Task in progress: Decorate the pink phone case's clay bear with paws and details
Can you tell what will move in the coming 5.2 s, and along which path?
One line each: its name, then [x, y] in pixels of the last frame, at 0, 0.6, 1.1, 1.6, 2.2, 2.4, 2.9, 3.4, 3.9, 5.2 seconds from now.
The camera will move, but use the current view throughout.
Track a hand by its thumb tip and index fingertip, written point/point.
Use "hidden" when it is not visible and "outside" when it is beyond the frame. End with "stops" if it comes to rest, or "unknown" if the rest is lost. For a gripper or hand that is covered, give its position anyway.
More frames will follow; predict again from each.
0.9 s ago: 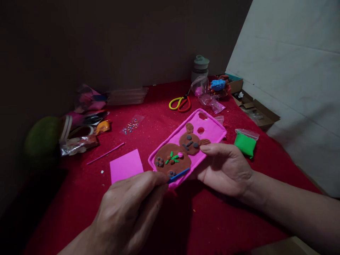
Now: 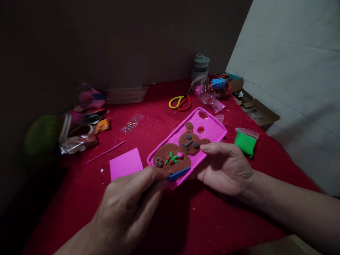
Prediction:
left hand: [162, 182]/[169, 186] [159, 188]/[165, 187] [159, 184]/[168, 184] [160, 187]/[167, 184] [157, 191]/[166, 189] [159, 189]/[168, 187] [160, 186]/[170, 185] [158, 189]/[167, 186] [158, 190]/[165, 186] [155, 194]/[163, 185]

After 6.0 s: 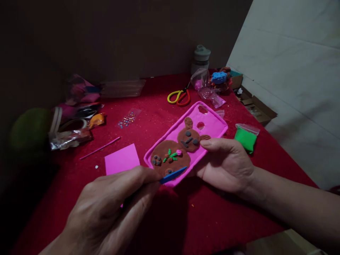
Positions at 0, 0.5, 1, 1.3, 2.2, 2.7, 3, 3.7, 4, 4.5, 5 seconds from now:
pink phone case with clay bear: [186, 141] [186, 141] [186, 142] [185, 144] [181, 174] [184, 186] [172, 175] [166, 161] [166, 161] [168, 159] [167, 157]
blue plastic sculpting knife: [167, 178] [169, 179] [168, 179] [170, 180] [137, 145] [149, 150] [138, 143] [132, 139] stops
left hand: [150, 189]/[157, 184] [155, 188]/[167, 188] [158, 192]/[167, 192] [158, 193]/[168, 192] [147, 152]/[150, 155] [161, 156]/[148, 172] [148, 147]/[141, 163] [142, 143]/[134, 157] stops
right hand: [202, 145]/[192, 136] [203, 146]/[193, 137] [200, 146]/[194, 139] [201, 148]/[193, 143] [196, 159]/[186, 153] [185, 166]/[176, 164] [192, 149]/[185, 150] [183, 153]/[174, 139] [182, 153]/[176, 142] [184, 150]/[176, 139] [186, 149]/[179, 141]

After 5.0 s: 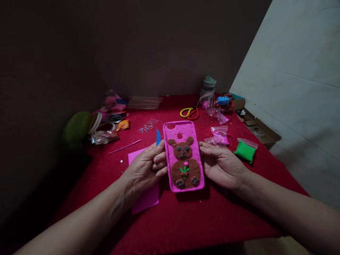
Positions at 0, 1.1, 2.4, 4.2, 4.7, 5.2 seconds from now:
pink phone case with clay bear: [183, 155] [183, 156] [186, 122] [184, 125] [185, 125] [186, 123]
blue plastic sculpting knife: [158, 140] [158, 140] [153, 138] hidden [196, 195] hidden
left hand: [166, 143]/[161, 152] [166, 144]/[161, 153] [162, 140]/[166, 138] unknown
right hand: [197, 151]/[192, 143] [195, 149]/[191, 144] [198, 119]/[198, 115] [195, 120]/[194, 116] [195, 121]/[195, 115] [196, 120]/[196, 113]

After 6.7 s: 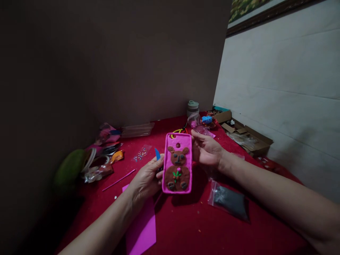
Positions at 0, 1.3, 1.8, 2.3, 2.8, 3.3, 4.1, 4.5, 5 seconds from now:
pink phone case with clay bear: [178, 162] [170, 150] [173, 152] [177, 151] [181, 145] [178, 145] [176, 148] stops
blue plastic sculpting knife: [158, 156] [147, 152] [149, 153] [154, 154] [155, 155] [157, 154] [164, 159] [163, 159] [160, 158]
left hand: [167, 156]/[164, 162] [158, 149]/[159, 145] [162, 149]/[161, 152] [164, 151]/[162, 160] [169, 155]/[163, 161] [164, 158]/[165, 161] [166, 161]/[161, 170] stops
right hand: [189, 133]/[189, 138] [181, 149]/[173, 144] [182, 146]/[175, 143] [183, 144]/[174, 145] [187, 139]/[179, 139] [186, 139]/[183, 136] [184, 143]/[186, 143] [184, 144]/[187, 145] [185, 144]/[188, 146]

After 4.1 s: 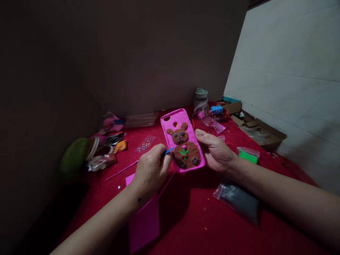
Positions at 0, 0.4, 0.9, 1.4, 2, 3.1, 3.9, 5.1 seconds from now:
right hand: [192, 135]/[193, 135] [192, 136]/[194, 137] [192, 136]/[195, 138] [192, 135]/[195, 137] [192, 136]/[195, 137] [196, 131]/[198, 128] [196, 131]/[199, 132] [196, 132]/[199, 132]

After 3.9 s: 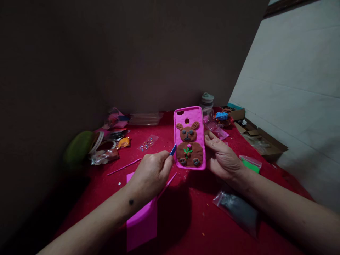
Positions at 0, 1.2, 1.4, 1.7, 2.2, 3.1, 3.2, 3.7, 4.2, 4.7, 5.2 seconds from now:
pink phone case with clay bear: [190, 138] [189, 138] [189, 138] [189, 138] [191, 137] [192, 145] [191, 146] [188, 175] [185, 221] [213, 244] [197, 220]
blue plastic sculpting knife: [173, 151] [173, 151] [173, 151] [173, 151] [170, 146] [165, 149] [162, 143] [153, 170] [141, 217] outside outside
left hand: [172, 157]/[166, 170] [172, 157]/[167, 170] [172, 158]/[167, 170] [172, 158]/[168, 170] [171, 152]/[166, 164] [172, 149]/[176, 152] [170, 147]/[173, 148] [170, 177]/[164, 173] [168, 215]/[157, 216] outside outside
right hand: [202, 136]/[205, 137] [202, 137]/[205, 137] [202, 137]/[204, 137] [201, 138]/[204, 136] [203, 135]/[207, 137] [195, 140]/[182, 139] [193, 142]/[181, 141] [195, 163]/[175, 162] outside/[215, 238] outside/[232, 242] [232, 231]/[214, 216]

